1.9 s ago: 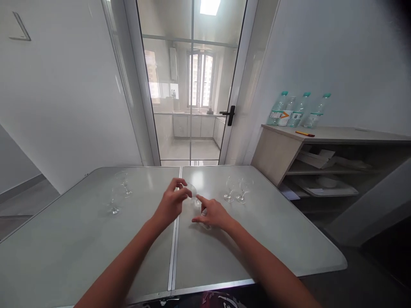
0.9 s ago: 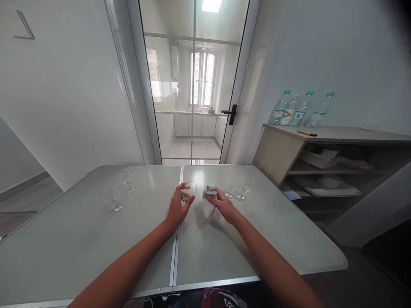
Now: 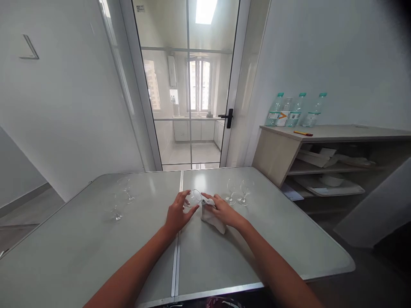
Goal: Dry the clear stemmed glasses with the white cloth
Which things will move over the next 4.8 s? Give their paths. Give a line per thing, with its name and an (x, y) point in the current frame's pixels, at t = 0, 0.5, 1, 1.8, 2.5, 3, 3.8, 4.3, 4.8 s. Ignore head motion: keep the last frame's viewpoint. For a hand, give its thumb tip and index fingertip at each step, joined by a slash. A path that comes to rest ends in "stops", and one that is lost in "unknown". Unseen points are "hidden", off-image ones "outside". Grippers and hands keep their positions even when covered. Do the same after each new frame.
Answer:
white cloth: (209, 213) (215, 212) (220, 220) (206, 201) (207, 203) (206, 208) (204, 210) (206, 207) (207, 211)
clear stemmed glass: (193, 201) (194, 200) (195, 201) (199, 205) (199, 206) (201, 209) (201, 210) (203, 207) (203, 211)
left hand: (197, 205)/(191, 192) (196, 206)/(193, 193) (198, 207)/(194, 194) (201, 212)/(199, 197) (203, 214)/(200, 200) (203, 215)/(202, 201) (201, 216)/(203, 202) (204, 217)/(204, 202) (208, 220)/(205, 204)
right hand: (209, 204)/(203, 196) (215, 211)/(209, 200) (218, 210)/(218, 208) (213, 201)/(209, 197) (210, 210)/(204, 204) (214, 213)/(205, 203) (212, 217)/(200, 196) (215, 216)/(203, 194) (212, 218)/(202, 200)

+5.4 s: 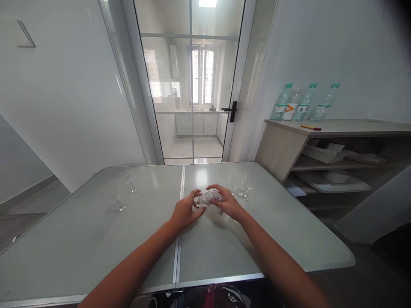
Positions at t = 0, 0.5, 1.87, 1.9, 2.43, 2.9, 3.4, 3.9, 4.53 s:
white cloth: (211, 198) (213, 204) (210, 203) (211, 203) (212, 189) (212, 193) (211, 201) (204, 195) (215, 191)
clear stemmed glass: (205, 199) (208, 203) (207, 203) (208, 203) (202, 193) (208, 198) (209, 206) (210, 211) (205, 202)
left hand: (203, 208)/(202, 193) (205, 207)/(201, 204) (203, 206)/(200, 205) (203, 206)/(200, 206) (199, 198)/(196, 196) (203, 203)/(197, 206) (204, 207)/(190, 210) (204, 217)/(197, 223) (201, 203)/(192, 213)
right hand: (209, 200)/(207, 190) (213, 212)/(207, 189) (209, 200)/(205, 189) (207, 205)/(204, 190) (218, 189)/(217, 183) (209, 200)/(206, 182) (215, 188)/(206, 190) (212, 203)/(206, 204) (214, 208)/(208, 196)

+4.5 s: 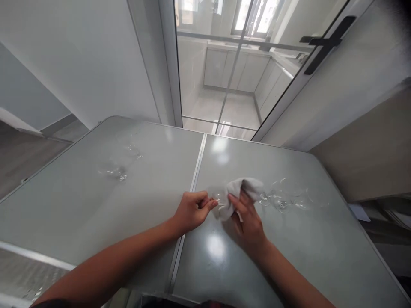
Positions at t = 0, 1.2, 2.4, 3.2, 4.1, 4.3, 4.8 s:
white cloth: (240, 193) (230, 205) (227, 208) (242, 194) (218, 230) (219, 241) (219, 241)
clear stemmed glass: (222, 204) (220, 200) (220, 196) (213, 196) (220, 191) (241, 194) (260, 182)
left hand: (217, 203)/(201, 212) (214, 212)/(208, 213) (215, 208)/(219, 202) (210, 199)/(207, 181) (209, 187)/(204, 165) (233, 191)/(230, 169) (253, 188)/(249, 168)
right hand: (232, 213)/(230, 199) (227, 205)/(226, 188) (221, 207)/(222, 194) (241, 197)/(237, 193) (218, 232)/(212, 226) (219, 248)/(211, 236) (219, 252)/(209, 237)

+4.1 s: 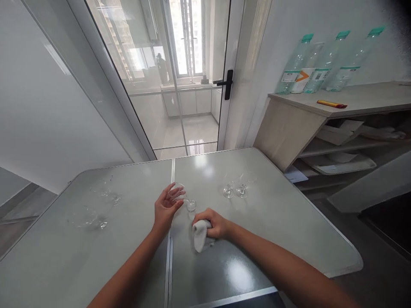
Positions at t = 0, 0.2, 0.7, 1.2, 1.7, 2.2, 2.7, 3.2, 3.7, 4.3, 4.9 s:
white cloth: (201, 234) (204, 243) (204, 243) (204, 243) (207, 242) (195, 218) (200, 220) (203, 198) (206, 206) (201, 207) (202, 208)
clear stemmed glass: (182, 198) (197, 195) (213, 181) (216, 184) (214, 190) stops
clear stemmed glass: (94, 220) (94, 220) (94, 220) (94, 220) (94, 220) (90, 219) (174, 189) (192, 199) (200, 207) (198, 209) (199, 211)
left hand: (183, 200)/(175, 184) (201, 196)/(195, 180) (217, 188)/(211, 174) (219, 191)/(213, 176) (160, 192)/(159, 189) (110, 211)/(84, 216) (180, 192)/(172, 177) (194, 208)/(192, 192) (199, 215)/(201, 201) (201, 218)/(199, 200) (202, 221)/(199, 203)
right hand: (200, 235)/(195, 232) (204, 248)/(198, 243) (205, 251)/(197, 244) (203, 251)/(196, 243) (205, 241)/(199, 240) (213, 212)/(196, 205) (203, 215)/(201, 206) (209, 209)/(208, 195) (211, 217)/(202, 189) (215, 215)/(197, 203) (216, 217)/(197, 203)

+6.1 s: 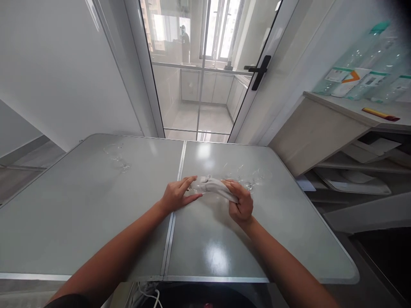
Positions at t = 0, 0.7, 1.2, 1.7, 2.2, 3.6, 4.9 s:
white cloth: (215, 187) (209, 196) (207, 195) (211, 197) (211, 194) (210, 198) (221, 194)
clear stemmed glass: (200, 186) (201, 191) (197, 183) (203, 187) (200, 183) (200, 188) (208, 190)
left hand: (200, 195)/(198, 178) (202, 204)/(198, 184) (194, 183)/(193, 175) (203, 201)/(201, 189) (196, 184)/(194, 175) (197, 187)/(181, 190) (203, 196)/(198, 190)
right hand: (228, 197)/(230, 184) (216, 206)/(207, 178) (213, 199)/(207, 175) (229, 179)/(210, 174) (226, 179)/(213, 171) (216, 193)/(207, 176) (223, 189)/(214, 175)

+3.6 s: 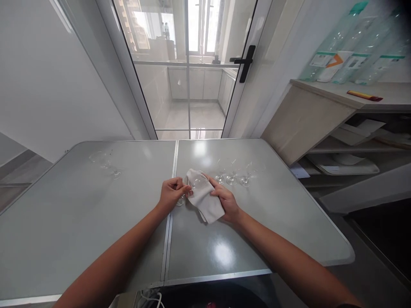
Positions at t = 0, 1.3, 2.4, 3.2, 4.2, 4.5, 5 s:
white cloth: (205, 197) (215, 192) (200, 204) (205, 204) (207, 191) (213, 185) (209, 190)
clear stemmed glass: (195, 187) (203, 189) (195, 186) (190, 185) (182, 178) (189, 184) (184, 178)
left hand: (191, 186)/(175, 191) (198, 195)/(193, 190) (194, 189)/(196, 175) (188, 188)/(191, 175) (174, 173)/(178, 164) (181, 180)/(187, 169) (175, 176)/(181, 167)
right hand: (210, 191)/(200, 175) (217, 187)/(207, 173) (201, 195)/(197, 185) (202, 192)/(197, 197) (213, 183)/(217, 186) (212, 182)/(216, 186) (214, 180)/(213, 187)

